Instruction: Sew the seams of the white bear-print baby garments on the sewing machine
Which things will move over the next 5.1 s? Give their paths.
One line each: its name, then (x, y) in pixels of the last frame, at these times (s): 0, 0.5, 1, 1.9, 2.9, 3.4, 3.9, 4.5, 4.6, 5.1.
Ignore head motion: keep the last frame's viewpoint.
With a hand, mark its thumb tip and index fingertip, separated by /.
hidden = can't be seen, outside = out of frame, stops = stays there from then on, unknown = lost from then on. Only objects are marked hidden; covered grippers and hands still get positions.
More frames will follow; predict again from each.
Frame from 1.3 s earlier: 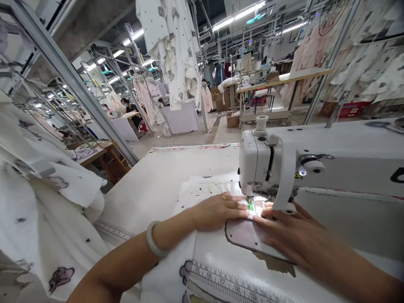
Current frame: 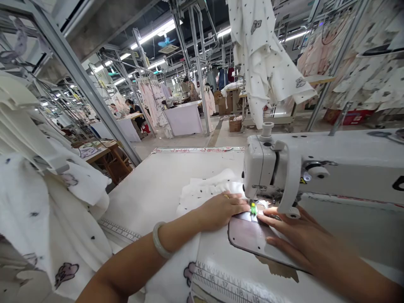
small white bear-print fabric piece: (193, 202) (185, 234) (210, 257) (214, 265) (213, 247) (215, 249) (217, 246) (218, 233) (218, 233) (215, 227)
left hand: (234, 209)/(251, 211) (233, 201)/(244, 201) (232, 214)/(230, 201) (243, 235)/(254, 228) (238, 219)/(251, 218) (245, 230)/(248, 229) (241, 222)/(254, 224) (235, 208)/(251, 211) (234, 207)/(251, 210) (225, 192)/(228, 183)
right hand: (268, 238)/(255, 220) (265, 233)/(254, 215) (269, 234)/(258, 227) (266, 251)/(255, 234) (265, 248)/(257, 236) (267, 242)/(255, 230) (267, 240)/(251, 224) (266, 239)/(256, 225) (267, 239)/(257, 226) (270, 236)/(260, 226)

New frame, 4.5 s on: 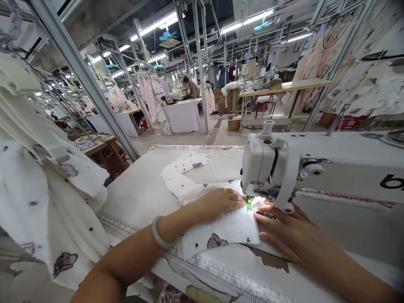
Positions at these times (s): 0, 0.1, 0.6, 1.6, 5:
small white bear-print fabric piece: (215, 227) (215, 227) (212, 221) (220, 257) hidden
left hand: (232, 203)/(248, 207) (231, 203)/(247, 206) (223, 188)/(227, 179) (251, 250)/(250, 214) outside/(5, 180)
right hand: (261, 233)/(252, 219) (261, 232)/(252, 221) (264, 230)/(255, 221) (256, 251)/(242, 230) unknown

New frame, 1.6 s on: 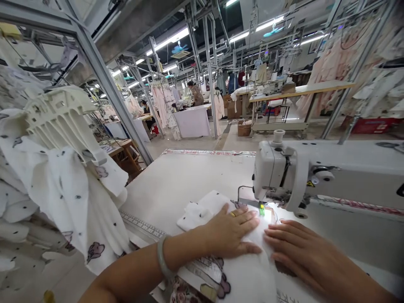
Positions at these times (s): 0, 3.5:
left hand: (265, 256)/(263, 221) (63, 210)/(64, 177)

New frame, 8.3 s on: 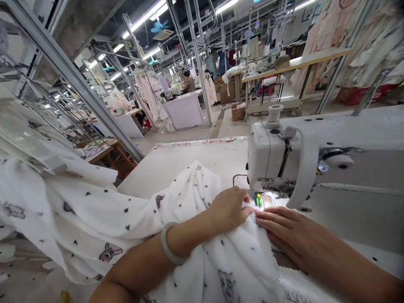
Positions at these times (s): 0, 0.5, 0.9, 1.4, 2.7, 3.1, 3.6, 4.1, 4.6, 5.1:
large white bear-print garment: (174, 219) (173, 221) (173, 220) (175, 216) (165, 237) (170, 235) (172, 232) (174, 219) (176, 226) (175, 222)
left hand: (252, 209)/(249, 204) (251, 207)/(248, 207) (251, 199)/(251, 201) (249, 197)/(249, 200) (234, 267)/(239, 261) (248, 265)/(261, 249) (257, 266)/(269, 246) (262, 244)/(264, 216) (241, 219)/(246, 223) (247, 215)/(247, 213)

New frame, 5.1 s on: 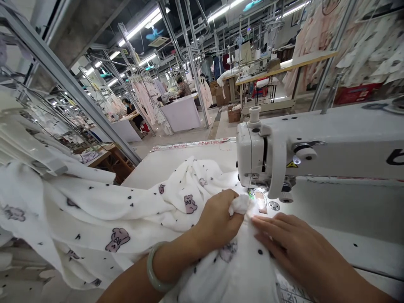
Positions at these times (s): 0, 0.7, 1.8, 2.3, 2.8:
left hand: (239, 210)/(239, 208) (241, 227)/(249, 223) (243, 221)/(250, 220) (242, 223)/(252, 224) (238, 228)/(258, 227)
right hand: (261, 230)/(251, 221) (267, 230)/(261, 241) (265, 222)/(263, 230) (268, 228)/(268, 237) (271, 226)/(259, 224)

